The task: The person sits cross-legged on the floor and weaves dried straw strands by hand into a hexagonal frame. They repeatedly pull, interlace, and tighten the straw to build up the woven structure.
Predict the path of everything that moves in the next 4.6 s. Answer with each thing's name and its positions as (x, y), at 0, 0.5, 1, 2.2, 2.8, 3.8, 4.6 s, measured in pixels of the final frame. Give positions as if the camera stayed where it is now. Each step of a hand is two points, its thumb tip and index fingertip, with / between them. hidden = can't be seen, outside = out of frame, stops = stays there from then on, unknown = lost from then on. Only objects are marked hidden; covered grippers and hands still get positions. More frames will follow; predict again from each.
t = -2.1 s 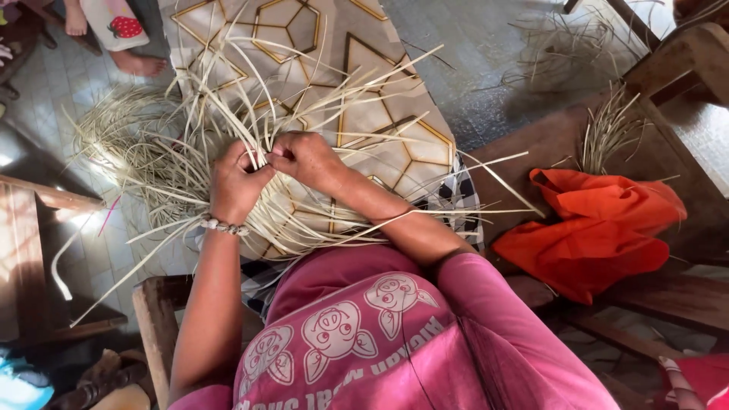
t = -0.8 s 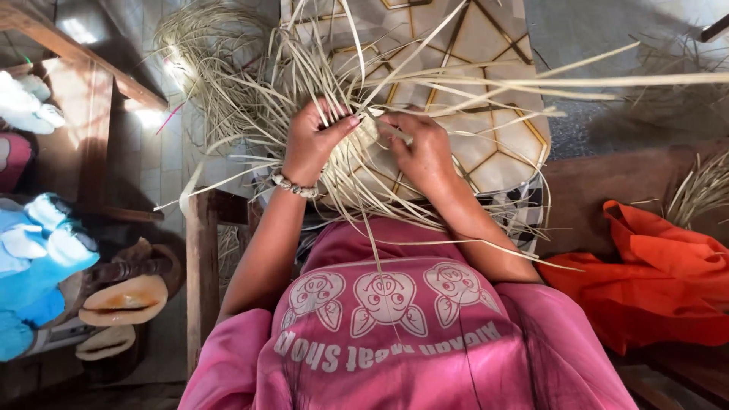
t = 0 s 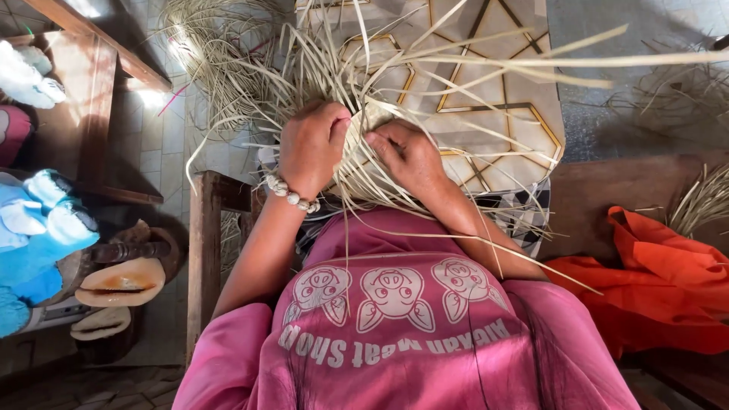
partly woven straw basket with loose strands: (355, 134) (348, 131) (345, 132) (338, 127) (335, 130) (327, 131) (338, 134)
left hand: (347, 120)/(347, 124) (348, 135)/(350, 133) (260, 119)/(269, 119) (334, 111)/(341, 114) (237, 69)/(249, 64) (229, 98)/(234, 94) (342, 130)/(340, 122)
right hand: (365, 135)/(368, 137) (360, 122)/(358, 122) (364, 125)/(369, 125) (351, 125)/(354, 123) (365, 128)/(365, 135) (355, 139)/(359, 138) (359, 127)/(354, 121)

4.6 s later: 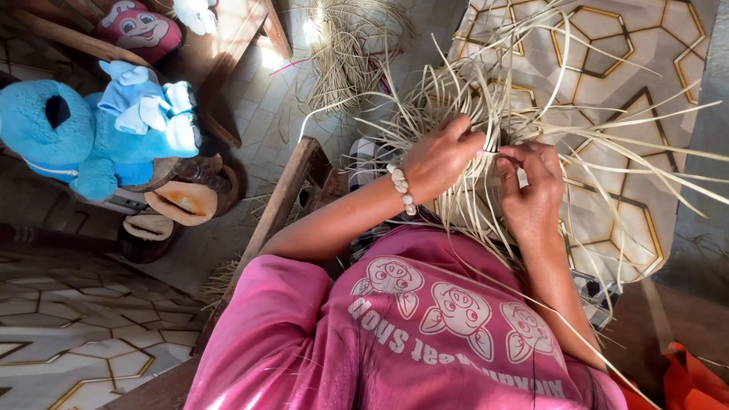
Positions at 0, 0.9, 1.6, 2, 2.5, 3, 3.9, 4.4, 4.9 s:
partly woven straw basket with loose strands: (476, 154) (479, 158) (468, 167) (469, 165) (467, 164) (470, 163) (463, 159) stops
left hand: (476, 152)/(480, 145) (484, 149)/(480, 152) (467, 175)/(467, 175) (469, 176)/(472, 177) (468, 180)/(469, 178) (463, 168)/(464, 167) (462, 168)/(465, 174) (449, 172)/(461, 168) (453, 171)/(457, 167)
right hand: (504, 156)/(505, 149) (505, 161)/(497, 183) (493, 167)/(486, 176) (483, 172)/(478, 179) (479, 179)/(475, 184) (504, 163)/(503, 165) (479, 177)/(469, 173) (480, 171)/(475, 166) (475, 173)/(472, 162)

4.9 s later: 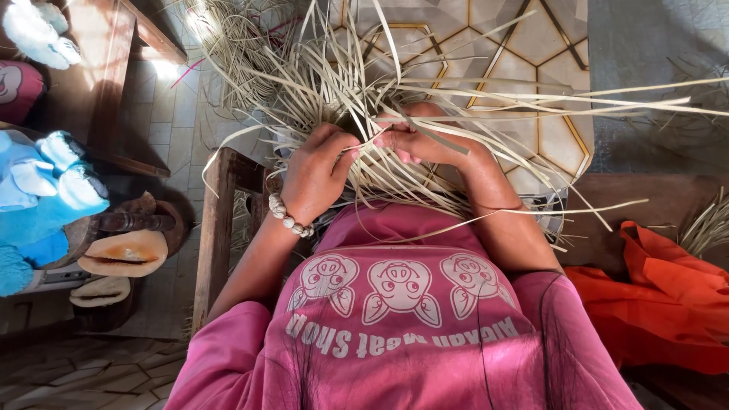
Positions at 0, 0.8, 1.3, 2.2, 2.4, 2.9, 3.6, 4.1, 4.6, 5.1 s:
partly woven straw basket with loose strands: (359, 132) (357, 132) (359, 129) (387, 129) (388, 133) (380, 133) (376, 134) (378, 130) (386, 124) (404, 86)
left hand: (355, 149)/(357, 144) (363, 144)/(354, 144) (362, 135)/(364, 130) (377, 144)/(373, 151) (380, 144)/(378, 149) (379, 144)/(379, 148) (375, 147)/(377, 148) (375, 144)/(383, 143) (390, 137)/(395, 133) (412, 78)/(412, 93)
right hand: (378, 143)/(373, 133) (365, 147)/(358, 138) (384, 129)/(375, 115) (418, 137)/(414, 127) (420, 129)/(418, 146) (404, 142)/(410, 150) (391, 144)/(395, 150) (396, 133)/(399, 141) (413, 134)/(421, 133) (407, 157)/(401, 154)

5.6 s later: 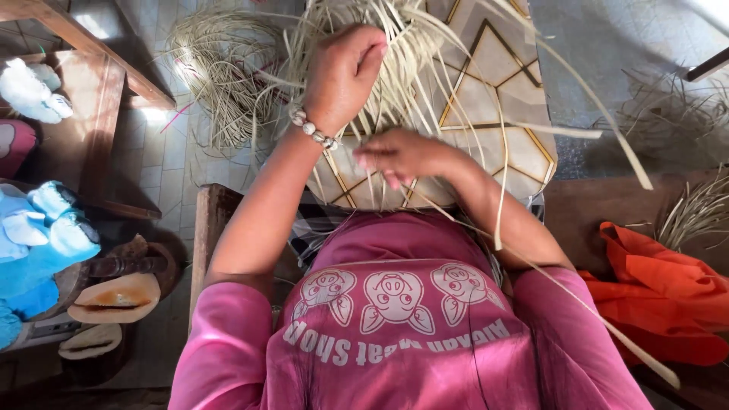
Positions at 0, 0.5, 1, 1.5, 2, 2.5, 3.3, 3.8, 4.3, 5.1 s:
partly woven straw basket with loose strands: (370, 57) (379, 71) (387, 82) (390, 111) (401, 134) stops
left hand: (379, 42)/(380, 55) (365, 7)/(357, 29) (384, 81)/(380, 94) (388, 118)/(391, 117) (406, 152)/(407, 151) (401, 149)/(404, 151) (401, 151)/(405, 150) (411, 160)/(413, 161) (411, 159)/(415, 161) (407, 153)/(413, 151)

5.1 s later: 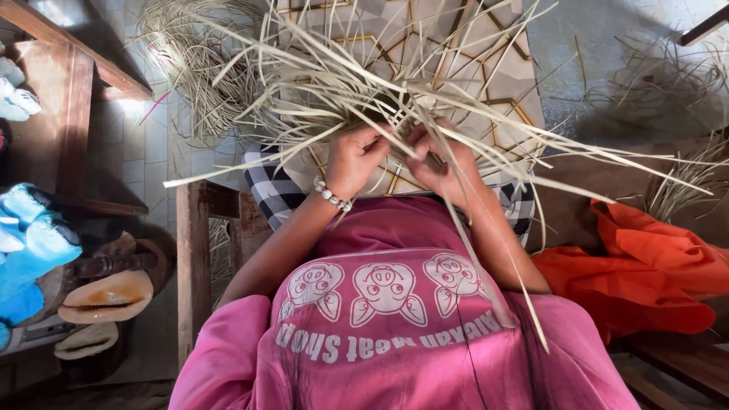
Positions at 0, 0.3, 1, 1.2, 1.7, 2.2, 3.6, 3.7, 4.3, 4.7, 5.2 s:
partly woven straw basket with loose strands: (378, 114) (377, 115) (366, 100) (357, 83) (369, 83) (375, 100) (370, 97) (370, 98) (369, 104) (373, 106) (375, 106)
left hand: (386, 138)/(392, 135) (385, 134)/(391, 133) (380, 114)/(376, 118) (358, 100)/(366, 99) (377, 87)/(382, 88) (387, 105)/(387, 100) (379, 105)/(382, 109) (380, 106)/(382, 108) (383, 118)/(385, 113) stops
right hand: (406, 165)/(413, 157) (386, 137)/(397, 134) (421, 120)/(423, 112) (488, 134)/(496, 126) (456, 222)/(463, 222) (394, 120)/(395, 113) (381, 103)/(382, 97) (380, 109)/(384, 98) (392, 142)/(399, 138) (399, 139)/(404, 127) (398, 136)/(401, 125)

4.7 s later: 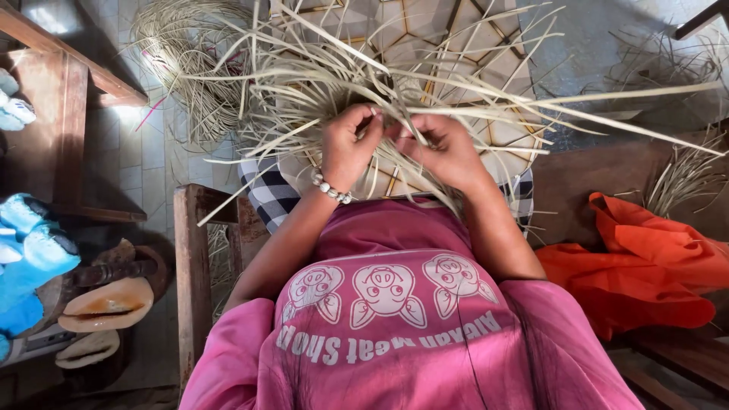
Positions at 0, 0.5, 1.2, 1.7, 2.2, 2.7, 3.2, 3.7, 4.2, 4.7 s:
left hand: (381, 118)/(380, 117) (383, 116)/(385, 116) (379, 117)/(381, 120) (382, 119)/(383, 123) (384, 122)/(381, 122) (390, 120)/(386, 122) (391, 114)/(382, 118) (379, 107)/(374, 111) (382, 103)/(363, 101) (398, 119)/(387, 94)
right hand: (396, 141)/(402, 129) (396, 138)/(398, 127) (379, 131)/(382, 127) (385, 116)/(386, 116) (393, 145)/(400, 142) (407, 140)/(409, 127) (391, 107)/(385, 120) (396, 118)/(398, 115) (381, 96)/(394, 94) (375, 91)/(368, 90)

